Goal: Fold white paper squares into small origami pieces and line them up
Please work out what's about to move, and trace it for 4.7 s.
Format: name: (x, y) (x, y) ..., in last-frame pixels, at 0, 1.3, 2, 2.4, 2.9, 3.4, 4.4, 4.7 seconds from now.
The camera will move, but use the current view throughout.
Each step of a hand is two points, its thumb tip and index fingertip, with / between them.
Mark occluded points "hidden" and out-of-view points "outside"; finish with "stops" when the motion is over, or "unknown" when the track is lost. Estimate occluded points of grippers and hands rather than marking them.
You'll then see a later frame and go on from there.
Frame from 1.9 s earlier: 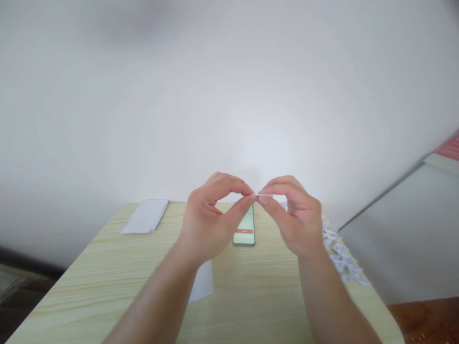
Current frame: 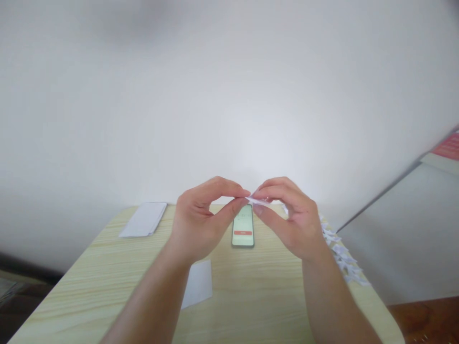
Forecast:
left hand: (245, 202)/(251, 198) (251, 207)/(256, 205) (251, 203)/(253, 195) (242, 200)/(245, 198) (242, 203)/(247, 201) (246, 206)/(256, 203) (248, 213)/(258, 210) (250, 212)/(256, 217)
right hand: (259, 208)/(254, 199) (257, 200)/(258, 198) (261, 201)/(260, 196) (263, 204)/(266, 187) (259, 205)/(264, 194) (260, 210)/(260, 191) (260, 204)/(260, 203) (258, 208)/(260, 203)

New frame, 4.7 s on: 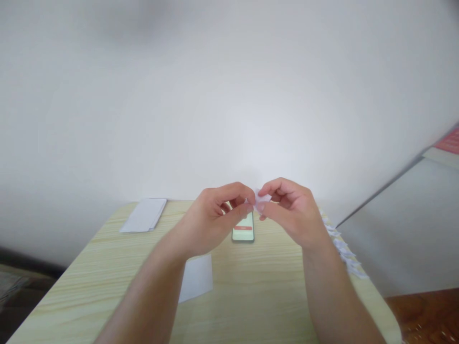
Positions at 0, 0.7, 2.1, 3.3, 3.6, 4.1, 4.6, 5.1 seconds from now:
small folded white paper: (258, 201) (259, 199) (251, 198) stops
left hand: (250, 206)/(256, 212) (249, 207)/(255, 213) (250, 193)/(249, 202) (247, 194)/(248, 201) (248, 192)/(249, 197) (248, 192)/(245, 192) (250, 198)/(248, 187) (246, 201)/(244, 194)
right hand: (258, 202)/(261, 197) (258, 207)/(259, 198) (250, 206)/(252, 190) (251, 201)/(251, 206) (254, 199)/(255, 206) (259, 199)/(262, 190) stops

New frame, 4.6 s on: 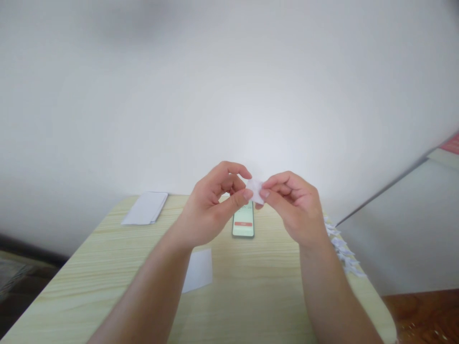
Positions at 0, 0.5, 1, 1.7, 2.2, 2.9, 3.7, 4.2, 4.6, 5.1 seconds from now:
small folded white paper: (255, 190) (254, 193) (255, 193) (256, 195) (257, 195) (255, 191) (260, 194) (259, 195) (258, 203) (259, 205)
left hand: (252, 193)/(250, 182) (248, 197)/(246, 190) (251, 201)/(249, 191) (249, 197)/(246, 193) (253, 200)/(252, 189) (255, 196)/(252, 197) (251, 198)/(252, 191) (249, 196)/(252, 201) (243, 204)/(247, 218) (243, 212)/(247, 223)
right hand: (262, 192)/(264, 189) (265, 199)/(266, 188) (264, 203)/(264, 193) (264, 199)/(267, 196) (266, 193)/(272, 192) (263, 192)/(268, 188) (268, 186)/(270, 187) (258, 197)/(258, 196) (257, 207)/(254, 209) (259, 211)/(254, 213)

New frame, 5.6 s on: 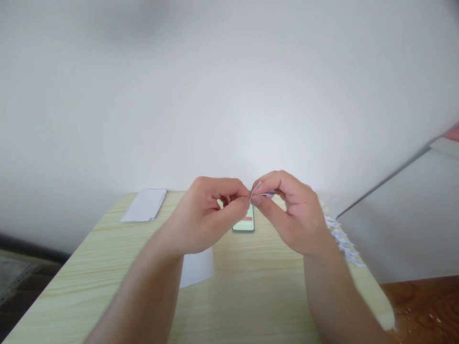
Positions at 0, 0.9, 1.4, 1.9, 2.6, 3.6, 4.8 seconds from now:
small folded white paper: (258, 193) (255, 193) (253, 193) (253, 190) (253, 190) (253, 192) (255, 184)
left hand: (244, 201)/(247, 218) (238, 200)/(241, 212) (247, 191)/(246, 203) (246, 190)/(247, 200) (248, 190)/(247, 195) (248, 190)/(247, 196) (249, 191)/(251, 185)
right hand: (257, 200)/(256, 199) (257, 197)/(260, 180) (256, 193)/(256, 187) (258, 191)/(260, 189) (259, 189)/(262, 194) (260, 186)/(261, 190) (261, 192)/(261, 183)

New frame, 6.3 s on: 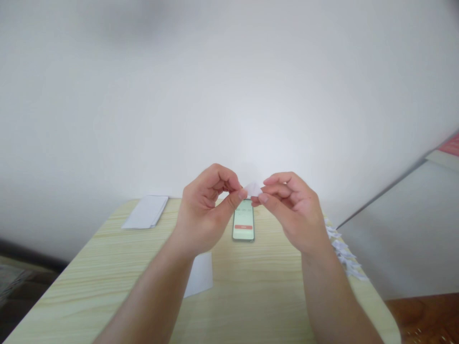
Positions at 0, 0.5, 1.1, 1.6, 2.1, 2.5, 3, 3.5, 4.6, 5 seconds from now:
small folded white paper: (252, 190) (257, 196) (257, 195) (255, 198) (253, 205) (253, 207) (253, 206) (255, 191) (254, 196) (252, 200)
left hand: (250, 193)/(238, 191) (253, 202)/(251, 195) (248, 199)/(252, 199) (247, 196)/(246, 202) (248, 198)/(246, 203) (250, 195)/(245, 209) (251, 193)/(246, 205) (253, 200)/(246, 213) (250, 194)/(251, 204) (252, 197)/(250, 205)
right hand: (261, 196)/(266, 186) (259, 196)/(261, 199) (261, 196)/(262, 200) (257, 196)/(259, 201) (254, 203)/(259, 211) (255, 203)/(256, 212) (257, 202)/(257, 213) (260, 195)/(259, 205) (258, 197)/(254, 208) (258, 199)/(253, 211)

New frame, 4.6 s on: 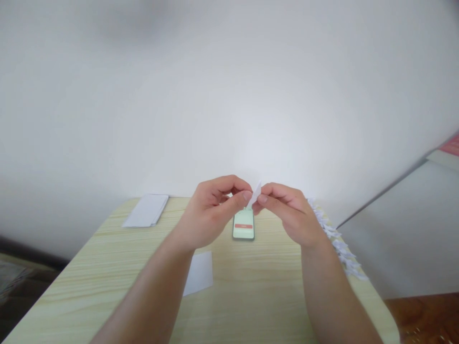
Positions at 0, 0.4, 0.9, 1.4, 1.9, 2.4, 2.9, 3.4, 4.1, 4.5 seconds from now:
left hand: (251, 193)/(251, 203) (253, 197)/(251, 205) (250, 197)/(252, 202) (245, 201)/(249, 198) (244, 194)/(252, 192) (247, 195)/(254, 192) (252, 196)/(257, 192) (253, 197)/(260, 196) (250, 196)/(255, 196) (248, 200)/(248, 204)
right hand: (259, 196)/(255, 208) (259, 198)/(254, 211) (258, 201)/(252, 213) (258, 203)/(253, 217) (255, 198)/(252, 203) (253, 199)/(258, 192) (255, 200)/(254, 191) (260, 198)/(261, 190) (255, 199)/(262, 195) (249, 203)/(252, 199)

